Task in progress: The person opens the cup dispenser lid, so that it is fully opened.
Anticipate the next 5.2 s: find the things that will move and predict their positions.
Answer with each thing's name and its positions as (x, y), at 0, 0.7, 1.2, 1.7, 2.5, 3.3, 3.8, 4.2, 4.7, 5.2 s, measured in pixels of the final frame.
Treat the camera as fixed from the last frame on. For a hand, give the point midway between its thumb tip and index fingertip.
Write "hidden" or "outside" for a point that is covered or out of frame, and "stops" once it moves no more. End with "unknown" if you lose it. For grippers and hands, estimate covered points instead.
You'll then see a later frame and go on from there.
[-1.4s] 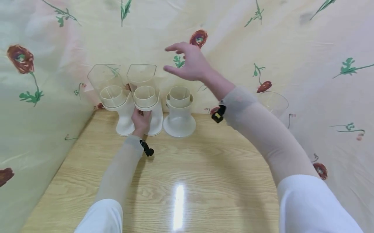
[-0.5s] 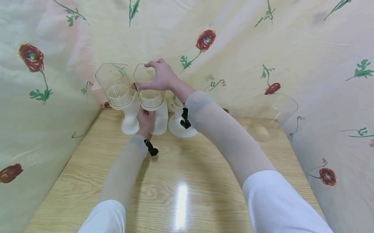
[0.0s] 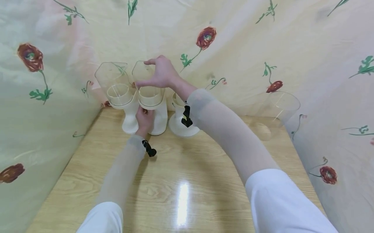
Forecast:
white cup dispenser base: (154, 112) (151, 116) (163, 127) (183, 140) (194, 151) (194, 154) stops
clear plastic dispenser lid: (148, 82) (144, 82) (160, 87) (181, 105) (195, 122) (197, 126) (197, 126) (197, 126) (195, 125) (200, 123)
left hand: (157, 105) (152, 112) (162, 120) (179, 132) (191, 142) (192, 144) stops
right hand: (146, 73) (141, 74) (160, 79) (184, 101) (199, 123) (199, 127) (200, 129) (200, 129) (197, 128) (204, 124)

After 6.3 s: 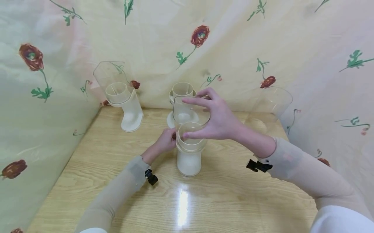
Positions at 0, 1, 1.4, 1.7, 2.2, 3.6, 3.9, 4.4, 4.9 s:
clear plastic dispenser lid: (191, 119) (199, 111) (201, 105) (205, 101) (220, 92) (236, 106) (235, 108) (234, 112) (234, 113)
right hand: (189, 118) (200, 107) (202, 100) (206, 95) (219, 84) (235, 92) (235, 96) (233, 103) (234, 106)

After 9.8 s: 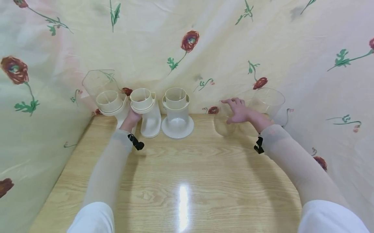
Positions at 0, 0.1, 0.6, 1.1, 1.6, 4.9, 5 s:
white cup dispenser base: (116, 112) (116, 112) (116, 112) (116, 112) (118, 114) (113, 120) (112, 121)
clear plastic dispenser lid: (103, 89) (103, 89) (103, 89) (103, 89) (103, 89) (97, 95) (96, 95)
right hand: (230, 111) (231, 111) (230, 111) (231, 111) (230, 111) (101, 89) (100, 89)

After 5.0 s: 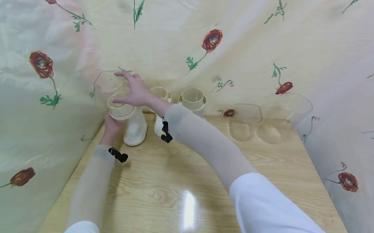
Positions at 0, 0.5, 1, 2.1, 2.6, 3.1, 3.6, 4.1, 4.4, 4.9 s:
white cup dispenser base: (127, 119) (129, 129) (161, 143) (207, 158) stops
clear plastic dispenser lid: (114, 93) (113, 96) (154, 107) (215, 126) (214, 130) (214, 130) (213, 129) (213, 129) (214, 129) (216, 128)
left hand: (126, 114) (123, 121) (154, 130) (202, 143) (203, 145) (207, 143) (207, 143) (207, 143) (208, 143) (207, 140)
right hand: (119, 87) (121, 90) (165, 104) (230, 131) (228, 136) (223, 131) (213, 132) (214, 132) (215, 132) (220, 130)

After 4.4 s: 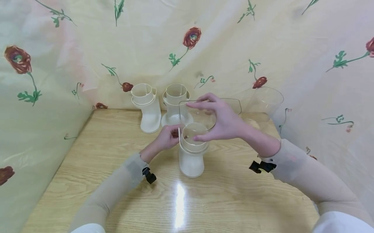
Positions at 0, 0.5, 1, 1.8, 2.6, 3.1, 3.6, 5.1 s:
white cup dispenser base: (193, 150) (194, 150) (191, 158) (193, 153) (191, 151) stops
clear plastic dispenser lid: (196, 122) (199, 120) (198, 129) (199, 124) (195, 122) (197, 122) (194, 122) (194, 121)
left hand: (192, 135) (191, 132) (195, 145) (195, 145) (191, 143) (191, 144) stops
right hand: (196, 122) (200, 120) (202, 128) (195, 123) (187, 120) (190, 120) (188, 121) (187, 121)

